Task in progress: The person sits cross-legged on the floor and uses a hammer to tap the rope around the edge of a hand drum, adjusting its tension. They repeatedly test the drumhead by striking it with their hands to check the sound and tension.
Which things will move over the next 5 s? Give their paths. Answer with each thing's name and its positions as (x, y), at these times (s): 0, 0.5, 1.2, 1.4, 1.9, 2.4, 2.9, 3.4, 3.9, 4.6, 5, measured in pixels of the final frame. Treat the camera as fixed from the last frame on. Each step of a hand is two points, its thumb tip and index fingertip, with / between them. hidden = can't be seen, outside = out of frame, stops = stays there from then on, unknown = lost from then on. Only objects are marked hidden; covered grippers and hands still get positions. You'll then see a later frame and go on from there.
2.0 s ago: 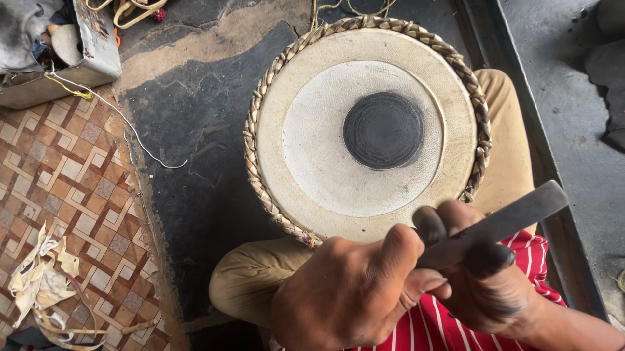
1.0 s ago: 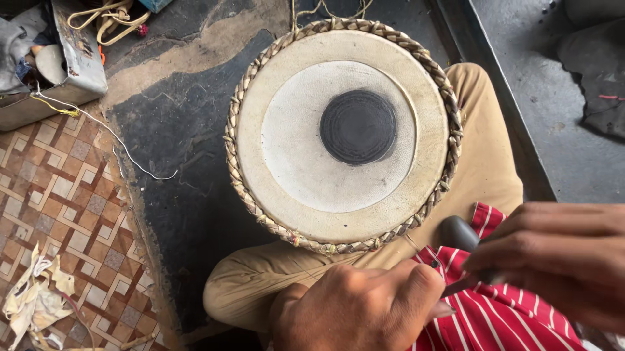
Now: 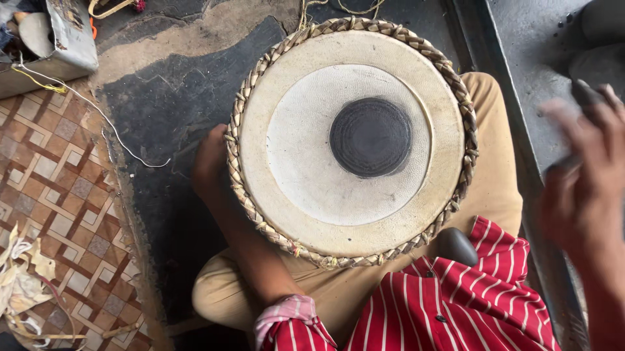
tabla hand drum with braided rim: (352, 142) (359, 146) (350, 152) (355, 150) (359, 155) (351, 154) (342, 149) (339, 153) (340, 150) (343, 148) (347, 145)
left hand: (217, 121)/(214, 120) (272, 112)/(249, 77) (282, 121)/(253, 84) (283, 124)/(253, 88) (283, 127)/(256, 90) (276, 120)/(248, 83) (266, 111)/(241, 76) (236, 101)/(246, 76) (244, 99)/(252, 74) stops
right hand: (566, 159)/(543, 119) (411, 217)/(389, 148) (409, 214)/(386, 159) (414, 234)/(395, 175) (421, 202)/(394, 156) (409, 194)/(386, 142) (371, 196)/(347, 146) (274, 275)/(219, 228) (320, 191)/(278, 133) (322, 49)/(322, 1) (343, 261)/(299, 203)

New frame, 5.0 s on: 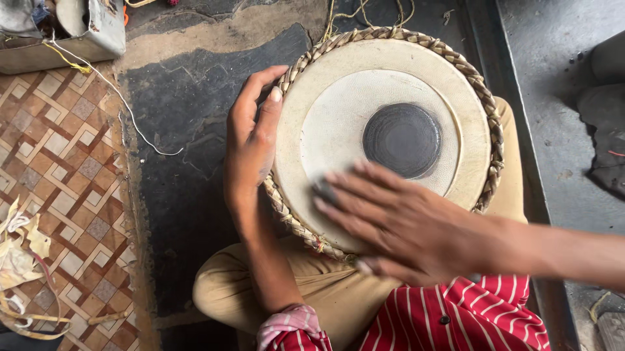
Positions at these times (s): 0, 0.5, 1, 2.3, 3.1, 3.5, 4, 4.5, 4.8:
tabla hand drum with braided rim: (383, 144) (382, 146) (387, 148) (363, 169) (358, 166) (351, 160) (343, 156) (339, 154) (340, 152)
left hand: (275, 92)/(284, 69) (276, 94)/(282, 70) (270, 101)/(277, 72) (412, 240)/(381, 167) (449, 248)/(391, 180) (462, 245)/(388, 178) (443, 201)/(366, 162) (438, 212)/(362, 171) (410, 195)/(345, 165)
right hand: (361, 260)/(322, 198) (400, 257)/(387, 166) (379, 242)/(392, 159) (486, 178)/(472, 136) (478, 177)/(467, 135) (468, 174)/(457, 131) (454, 171)/(450, 134) (452, 169)/(448, 134) (453, 166)/(449, 133)

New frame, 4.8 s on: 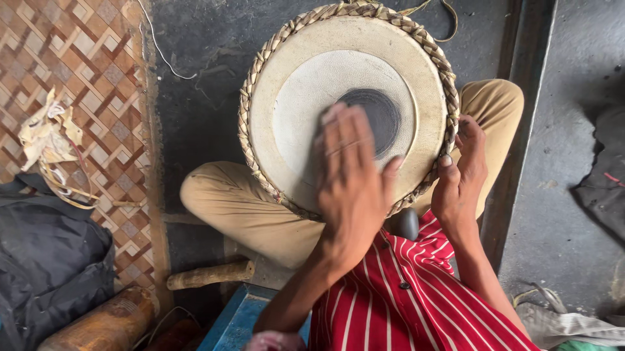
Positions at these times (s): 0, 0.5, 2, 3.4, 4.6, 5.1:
tabla hand drum with braided rim: (349, 112) (360, 107) (344, 96) (346, 91) (347, 93) (353, 95)
left hand: (399, 172)/(347, 129) (424, 244)/(431, 238) (346, 84)/(340, 72) (333, 37)/(300, 7) (363, 29)/(353, 15) (390, 60)/(386, 50)
right hand: (449, 154)/(461, 119) (459, 147)/(470, 108) (433, 133)/(451, 102) (440, 128)/(453, 105) (441, 132)/(456, 109) (441, 137)/(456, 115)

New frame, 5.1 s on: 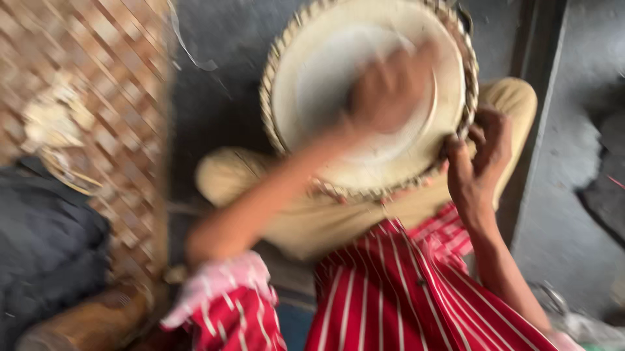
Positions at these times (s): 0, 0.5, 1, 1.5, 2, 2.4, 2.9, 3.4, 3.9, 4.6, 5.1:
tabla hand drum with braided rim: (369, 96) (373, 95) (369, 97) (373, 92) (377, 90) (377, 91) (378, 89) (379, 86) (374, 92) (374, 92) (372, 87)
left hand: (407, 63)/(404, 53) (403, 63)/(396, 44) (414, 70)/(412, 65) outside (402, 70)/(391, 44) (406, 75)/(396, 44) (394, 53)/(376, 21) (358, 30)/outside (355, 28)/outside (396, 81)/(379, 44) (329, 16)/outside
right hand: (455, 138)/(469, 118) (450, 145)/(470, 123) (450, 150)/(470, 128) (452, 145)/(472, 129) (452, 144)/(472, 132) (451, 145)/(473, 129) (456, 140)/(475, 127) (449, 145)/(469, 132) (442, 149)/(465, 137) (440, 143)/(463, 133) (439, 141)/(462, 132)

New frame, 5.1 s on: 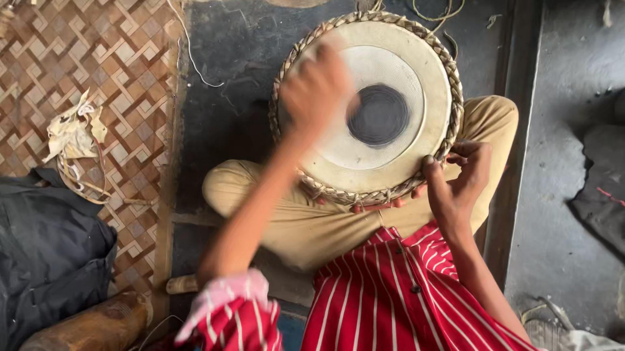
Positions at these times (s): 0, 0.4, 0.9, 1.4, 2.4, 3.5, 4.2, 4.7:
tabla hand drum with braided rim: (367, 108) (367, 106) (370, 105) (382, 95) (413, 87) (427, 86) stops
smooth dark polishing stone: hidden hidden (383, 157) (412, 104) (478, 41) (510, 46) (525, 17) (517, 39)
left hand: (327, 47)/(317, 29) (346, 54)/(323, 21) (347, 140)/(338, 127) (333, 160)/(333, 135) (411, 134)/(400, 113) (431, 144)/(419, 116) (424, 152)/(415, 118) (424, 153)/(416, 116)
right hand: (432, 157)/(452, 149) (431, 155)/(454, 146) (374, 151)/(380, 137) (404, 87)/(419, 71) (447, 15)/(466, 1) (467, 42)/(491, 33) (481, 42)/(504, 35) (494, 24)/(513, 19)

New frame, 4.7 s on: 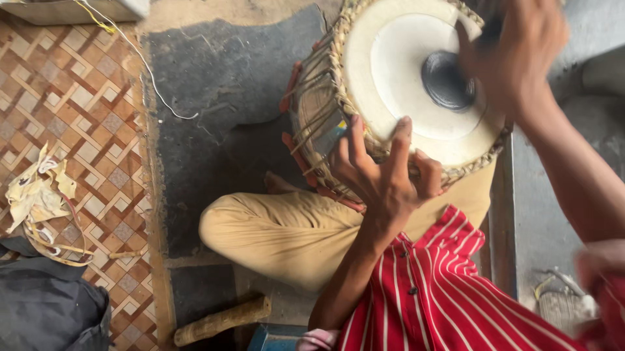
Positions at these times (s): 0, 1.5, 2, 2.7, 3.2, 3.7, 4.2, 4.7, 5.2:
tabla hand drum with braided rim: (410, 92) (417, 89) (416, 82) (411, 103) (364, 115) (359, 118) (363, 117) stops
smooth dark polishing stone: (490, 34) hidden (479, 52) (475, 36) (379, 106) (380, 66) (378, 68) (360, 123) (369, 93)
left hand: (419, 156)/(404, 122) (425, 149)/(416, 116) (423, 151)/(413, 118) (403, 173)/(391, 143) (314, 186)/(316, 162) (278, 164)/(301, 153) (285, 170)/(266, 146) (340, 191)/(289, 170) (332, 193)/(295, 172)

